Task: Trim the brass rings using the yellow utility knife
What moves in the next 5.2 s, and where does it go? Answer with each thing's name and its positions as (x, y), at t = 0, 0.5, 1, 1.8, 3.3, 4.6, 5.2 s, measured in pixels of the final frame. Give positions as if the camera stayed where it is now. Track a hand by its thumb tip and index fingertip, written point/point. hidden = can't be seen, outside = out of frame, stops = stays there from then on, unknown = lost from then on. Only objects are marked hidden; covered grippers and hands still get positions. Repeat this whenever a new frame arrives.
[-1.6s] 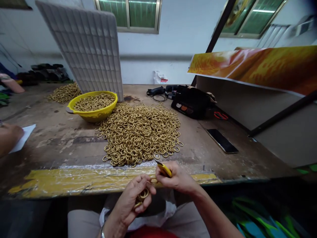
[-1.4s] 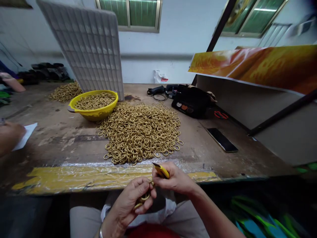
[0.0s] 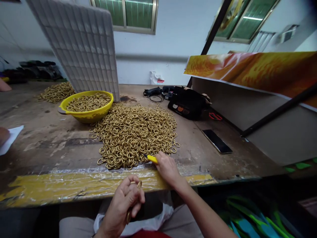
yellow utility knife: (153, 159) (154, 172) (153, 184) (153, 185) (155, 169) (140, 164) (143, 146)
handful of brass rings: (130, 212) (134, 201) (131, 189) hidden hidden hidden hidden
left hand: (139, 186)/(139, 182) (143, 180)/(143, 183) (143, 182)/(141, 190) (143, 185)/(141, 196) (144, 185)/(146, 187) (134, 186)/(133, 198) (126, 173)/(128, 172)
right hand: (157, 161)/(156, 163) (147, 179)/(154, 185) (163, 189)/(154, 187) (164, 187)/(155, 187) (144, 173)/(151, 181) (146, 165)/(139, 166) (133, 150)/(138, 153)

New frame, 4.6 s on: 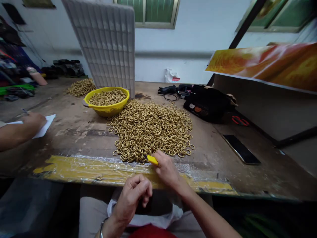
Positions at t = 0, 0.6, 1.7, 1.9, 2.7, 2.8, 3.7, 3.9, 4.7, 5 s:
yellow utility knife: (153, 160) (157, 143) (155, 173) (152, 171) (152, 152) (151, 158) (152, 177) (150, 167) (153, 147) (155, 157)
left hand: (148, 180)/(146, 192) (140, 166)/(141, 167) (143, 174)/(144, 181) (139, 176)/(139, 185) (133, 169)/(136, 171) (135, 168)/(139, 168) (142, 177)/(141, 189) (142, 186)/(140, 200) (133, 171)/(134, 175) (140, 169)/(141, 166)
right hand: (159, 163)/(152, 162) (147, 146)/(151, 150) (161, 174)/(154, 175) (159, 168)/(152, 169) (141, 156)/(145, 162) (141, 161)/(143, 166) (159, 177)/(151, 177) (160, 165)/(154, 166) (145, 147)/(148, 154) (143, 159)/(146, 165)

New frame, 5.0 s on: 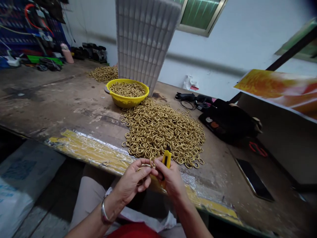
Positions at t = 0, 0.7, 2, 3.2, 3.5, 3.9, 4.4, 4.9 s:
yellow utility knife: (167, 159) (160, 177) (172, 168) (162, 182) (168, 166) (153, 149) (159, 140) (172, 164)
handful of brass rings: hidden hidden (140, 176) (147, 179) (147, 184) (137, 186) (132, 178) (145, 185)
brass ring: hidden hidden (158, 174) (158, 183) (160, 182) (145, 174) hidden hidden
left hand: (151, 167)/(151, 164) (155, 173)/(152, 174) (153, 175)/(150, 170) (158, 176)/(155, 179) (160, 190)/(154, 191) (145, 171)/(147, 172) (141, 163)/(141, 168) (157, 169)/(156, 168)
right hand: (155, 158)/(155, 164) (169, 181)/(160, 177) (161, 170)/(158, 163) (174, 190)/(161, 181) (179, 173)/(172, 171) (156, 152)/(152, 151) (156, 141)/(154, 145) (160, 163)/(156, 166)

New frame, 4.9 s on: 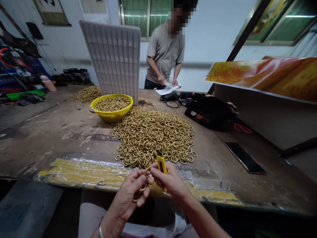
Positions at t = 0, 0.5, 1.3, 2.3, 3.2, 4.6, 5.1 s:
yellow utility knife: (161, 165) (157, 182) (148, 153) (153, 179) (140, 154) (148, 171) (127, 162)
handful of brass rings: (139, 193) (140, 188) (129, 195) (135, 195) (127, 199) hidden (123, 219)
brass ring: (149, 172) (146, 175) (139, 183) hidden hidden hidden hidden
left hand: (147, 174)/(148, 174) (148, 179)/(147, 186) (137, 179)/(137, 183) (143, 177)/(142, 185) (133, 182)/(137, 181) (139, 196)/(136, 205) (130, 202)/(133, 204)
right hand: (149, 167)/(149, 172) (168, 186)/(157, 184) (151, 155)/(151, 156) (159, 181)/(150, 179) (142, 157)/(144, 159) (159, 169)/(155, 171) (130, 164)/(132, 164)

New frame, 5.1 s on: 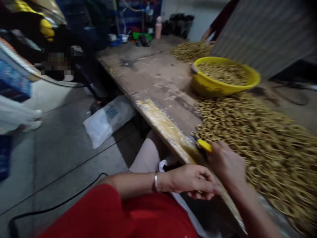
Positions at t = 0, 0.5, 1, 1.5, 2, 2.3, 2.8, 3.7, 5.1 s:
yellow utility knife: (204, 145) (207, 146) (238, 172) (247, 180) (220, 187) (242, 182) (203, 147) (231, 194) (266, 190)
handful of brass rings: (199, 192) (188, 186) (190, 162) (201, 171) (205, 176) (213, 207) hidden hidden hidden
brass ring: hidden hidden (211, 167) (220, 175) (221, 179) (232, 218) hidden hidden hidden
brass ring: hidden hidden hidden hidden hidden hidden hidden (231, 180) (219, 181)
left hand: (225, 195)/(213, 193) (208, 180)/(202, 188) (202, 164)/(202, 160) (217, 177)/(212, 177) (223, 183)/(213, 181) (229, 221)/(219, 215) unknown
right hand: (208, 150)/(208, 152) (204, 151)/(212, 156) (221, 167)/(218, 170) (229, 173)/(224, 181) (232, 198)/(221, 187) (249, 194)/(237, 185) (215, 152)/(210, 153) (240, 204)/(226, 191) (249, 181)/(245, 190)

